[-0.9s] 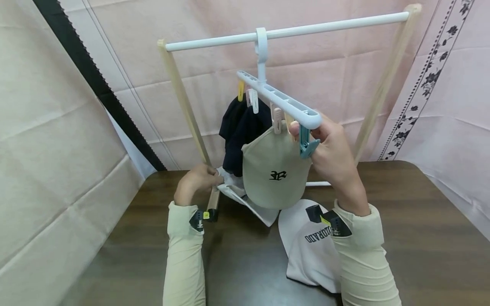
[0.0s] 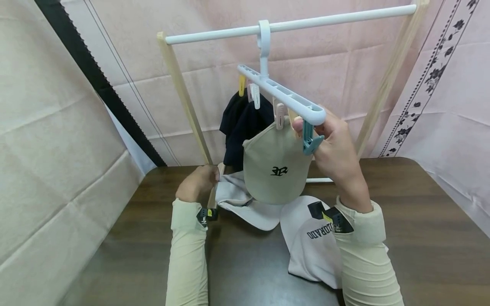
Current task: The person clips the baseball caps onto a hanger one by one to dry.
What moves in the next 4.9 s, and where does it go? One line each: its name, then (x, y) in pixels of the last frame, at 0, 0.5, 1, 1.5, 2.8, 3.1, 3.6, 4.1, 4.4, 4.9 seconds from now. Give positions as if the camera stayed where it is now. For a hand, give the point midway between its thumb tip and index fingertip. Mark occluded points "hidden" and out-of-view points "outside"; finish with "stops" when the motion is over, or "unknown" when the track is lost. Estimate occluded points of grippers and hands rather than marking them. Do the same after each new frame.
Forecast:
white Colorado baseball cap: (245, 201) (243, 203) (252, 195) (253, 195) (265, 210) (264, 204) (260, 201) (264, 195) (273, 188) (277, 193)
left hand: (214, 184) (213, 189) (229, 174) (236, 169) (254, 183) (260, 174) (265, 167) (268, 161) (272, 152) (278, 155)

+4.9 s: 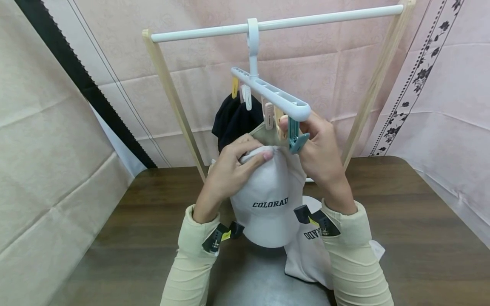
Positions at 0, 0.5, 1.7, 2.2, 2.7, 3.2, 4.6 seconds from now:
white Colorado baseball cap: (269, 195) (275, 186) (279, 183) (276, 184) (275, 185) (270, 182) (261, 180)
left hand: (268, 156) (272, 150) (275, 139) (269, 136) (270, 138) (264, 137) (249, 133)
right hand: (278, 120) (278, 117) (284, 107) (279, 113) (280, 114) (276, 122) (307, 175)

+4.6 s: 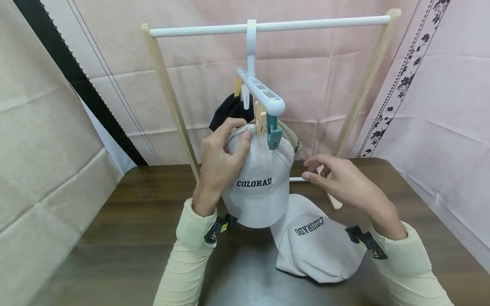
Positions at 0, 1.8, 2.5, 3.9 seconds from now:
white Colorado baseball cap: (315, 238) hidden (312, 225) (319, 226)

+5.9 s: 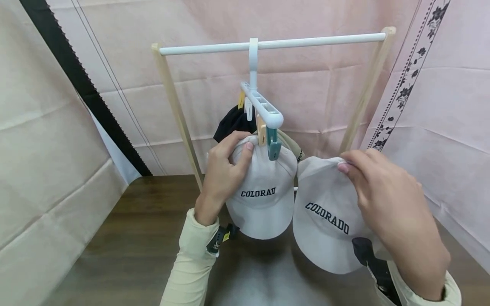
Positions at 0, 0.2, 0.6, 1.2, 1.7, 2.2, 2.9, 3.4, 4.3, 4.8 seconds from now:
white Colorado baseball cap: (261, 187) (259, 187) (257, 187) (254, 183) (250, 178) (246, 172) (256, 173) (256, 173) hidden hidden
white Colorado baseball cap: (332, 213) (335, 213) (328, 219) (325, 233) (301, 229) (284, 220) (284, 222) (289, 226) (281, 231) (278, 226)
light blue clip hanger: (260, 102) (260, 102) (260, 102) (260, 102) (260, 102) (260, 102) (253, 101) (256, 107) (256, 115) (254, 115)
left hand: (251, 142) (247, 141) (244, 141) (240, 138) (238, 136) (237, 128) (258, 127) (258, 138) (261, 151) (257, 151)
right hand: (340, 165) (347, 163) (329, 169) (324, 188) (297, 181) (279, 178) (273, 181) (277, 183) (274, 187) (271, 182)

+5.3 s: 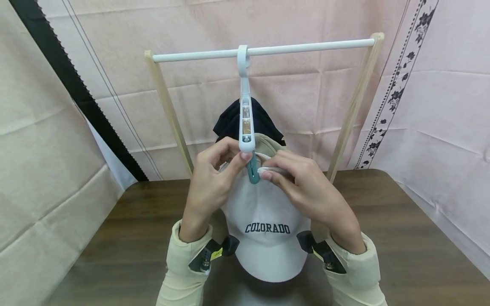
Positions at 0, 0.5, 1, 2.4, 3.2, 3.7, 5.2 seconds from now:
white Colorado baseball cap: (267, 223) (269, 226) (267, 231) (262, 223) (264, 223) (277, 225) (314, 179)
light blue clip hanger: (246, 118) (246, 118) (245, 119) (244, 119) (249, 120) (254, 110) (265, 99)
left hand: (248, 153) (247, 153) (246, 152) (247, 152) (254, 156) (235, 144) (208, 153)
right hand: (260, 177) (260, 175) (259, 177) (260, 172) (253, 172) (274, 165) (323, 134)

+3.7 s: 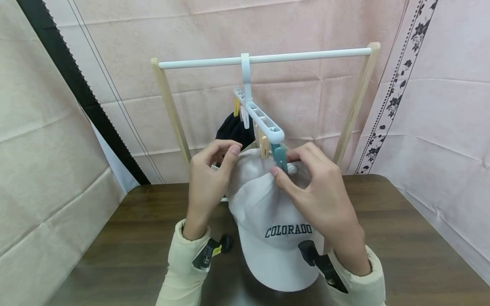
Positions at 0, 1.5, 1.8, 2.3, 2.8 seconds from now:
white Colorado baseball cap: (279, 226) (315, 182) (316, 181) (322, 166) (321, 162)
light blue clip hanger: (256, 115) (267, 104) stops
left hand: (238, 147) (210, 156) (214, 159) (225, 164) (218, 168)
right hand: (275, 168) (323, 138) (319, 143) (329, 140) (327, 137)

